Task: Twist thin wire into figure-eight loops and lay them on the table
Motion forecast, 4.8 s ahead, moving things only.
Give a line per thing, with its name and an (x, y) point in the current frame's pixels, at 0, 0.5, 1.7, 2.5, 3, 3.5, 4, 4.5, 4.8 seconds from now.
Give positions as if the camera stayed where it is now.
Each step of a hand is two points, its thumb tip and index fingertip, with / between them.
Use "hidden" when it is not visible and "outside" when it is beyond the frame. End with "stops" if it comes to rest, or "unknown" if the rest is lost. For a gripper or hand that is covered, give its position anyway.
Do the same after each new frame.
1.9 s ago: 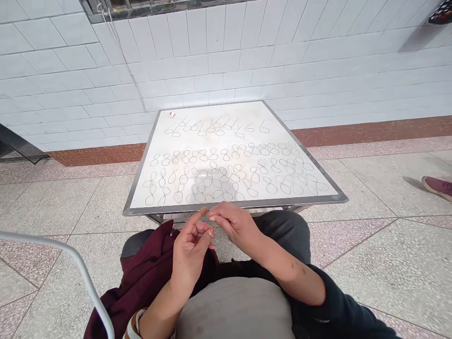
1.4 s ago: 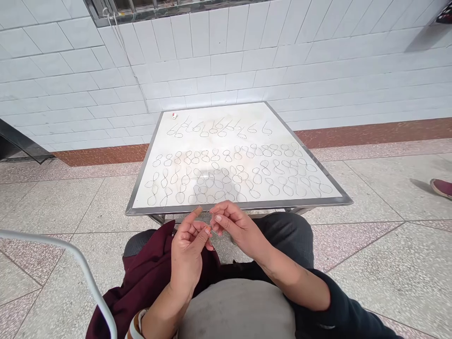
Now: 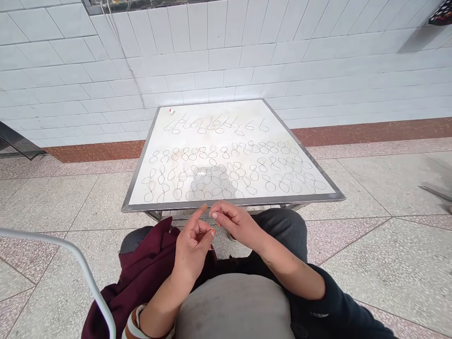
thin wire piece: (210, 222) (209, 220) (207, 219) (194, 220) (194, 218) (199, 217) (199, 218) (206, 221) (207, 218)
left hand: (215, 230)/(205, 207) (212, 227)/(202, 205) (212, 227)/(201, 207) (195, 219)/(183, 204) (193, 218)/(181, 204) (198, 219)/(187, 204) (199, 218)/(188, 202) (207, 221)/(198, 203) (204, 221)/(197, 203)
right hand: (213, 214)/(212, 220) (217, 208)/(209, 211) (214, 213)/(206, 214) (202, 230)/(198, 229) (197, 237)/(198, 227) (203, 226)/(203, 220) (209, 217)/(203, 215) (211, 215)/(209, 217) (212, 213)/(210, 216)

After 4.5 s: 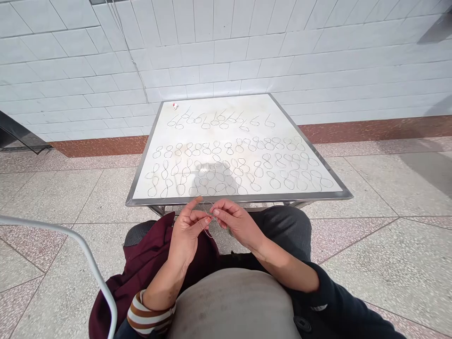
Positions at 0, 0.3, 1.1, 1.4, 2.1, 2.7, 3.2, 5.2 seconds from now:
thin wire piece: (209, 217) (211, 213) (211, 214) (212, 213) (220, 134) (193, 128) (159, 137) (158, 141)
left hand: (210, 217)/(202, 198) (208, 216)/(200, 199) (211, 219)/(207, 206) (211, 220)/(211, 209) (220, 221)/(220, 218) (221, 225)/(220, 222) (227, 223)/(226, 222) (233, 226)/(235, 224)
right hand: (215, 210)/(213, 213) (216, 208)/(213, 211) (215, 206)/(207, 202) (217, 203)/(214, 205) (227, 132)/(223, 135) (200, 126)/(199, 128) (167, 133)/(167, 135) (190, 133)/(188, 134)

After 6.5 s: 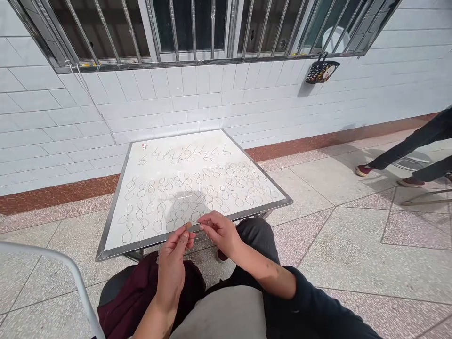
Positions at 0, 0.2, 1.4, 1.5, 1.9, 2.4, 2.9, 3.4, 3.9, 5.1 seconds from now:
thin wire piece: (196, 226) (195, 229) (193, 241) (194, 240) (192, 240) (194, 238) (199, 241) (199, 239) (197, 244) (196, 245)
left hand: (188, 233)/(188, 225) (186, 233)/(183, 223) (190, 240)/(180, 222) (190, 240)/(179, 222) (188, 239)/(177, 221) (191, 240)/(178, 221) (197, 245)/(182, 221) (198, 246)/(181, 222) (197, 247)/(181, 223) (195, 248)/(185, 226)
right hand: (201, 225)/(198, 223) (200, 230)/(199, 230) (196, 239)/(197, 240) (196, 239)/(196, 240) (194, 239)/(194, 240) (204, 227)/(194, 225) (206, 228)/(194, 216) (205, 233)/(193, 228) (210, 236)/(199, 244) (196, 239)/(196, 241)

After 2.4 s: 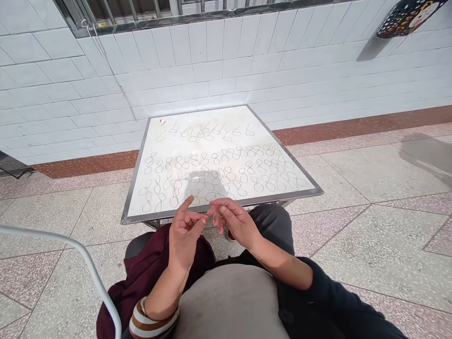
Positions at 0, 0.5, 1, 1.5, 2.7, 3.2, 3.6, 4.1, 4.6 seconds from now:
thin wire piece: (209, 216) (214, 219) (214, 218) (211, 222) (210, 222) (210, 223) (205, 223) (202, 224) (199, 221)
left hand: (206, 217)/(193, 198) (211, 223)/(197, 199) (211, 224)/(196, 199) (211, 224)/(195, 200) (209, 225)/(200, 203) (207, 225)/(198, 204) (205, 225)/(197, 205) (206, 227)/(196, 207) (197, 220)/(187, 206)
right hand: (220, 207)/(209, 204) (221, 208)/(209, 194) (220, 213)/(208, 206) (224, 216)/(213, 221) (210, 217)/(210, 219) (211, 215)/(206, 215) (206, 216)/(203, 219) (202, 218)/(201, 221) (202, 215)/(199, 215)

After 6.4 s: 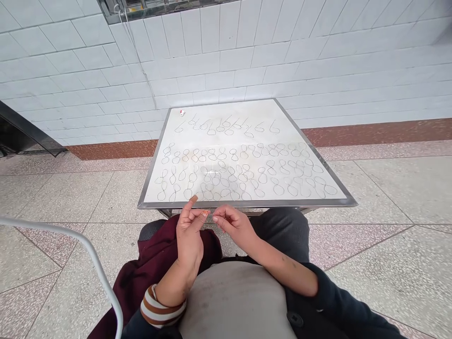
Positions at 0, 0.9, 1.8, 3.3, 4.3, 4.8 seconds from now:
thin wire piece: (210, 215) (206, 214) (204, 212) (222, 216) stops
left hand: (205, 212)/(196, 198) (204, 209)/(193, 198) (203, 206)/(192, 196) (222, 220)/(212, 201) stops
right hand: (214, 218)/(215, 219) (208, 220)/(205, 215) (207, 219)/(204, 211) (221, 207)/(220, 209) (219, 211)/(216, 213) (219, 212)/(215, 214)

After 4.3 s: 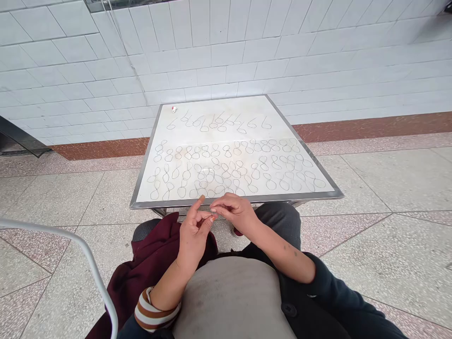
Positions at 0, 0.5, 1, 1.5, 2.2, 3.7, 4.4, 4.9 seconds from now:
thin wire piece: (213, 213) (213, 213) (213, 212) (213, 217) (210, 219) (203, 215) (205, 210) (201, 212)
left hand: (213, 216)/(204, 197) (215, 216)/(206, 197) (212, 214)/(202, 196) (211, 218)/(199, 195) (212, 221)/(201, 197) (199, 211)/(191, 197) (195, 210)/(189, 196) (193, 210)/(186, 197)

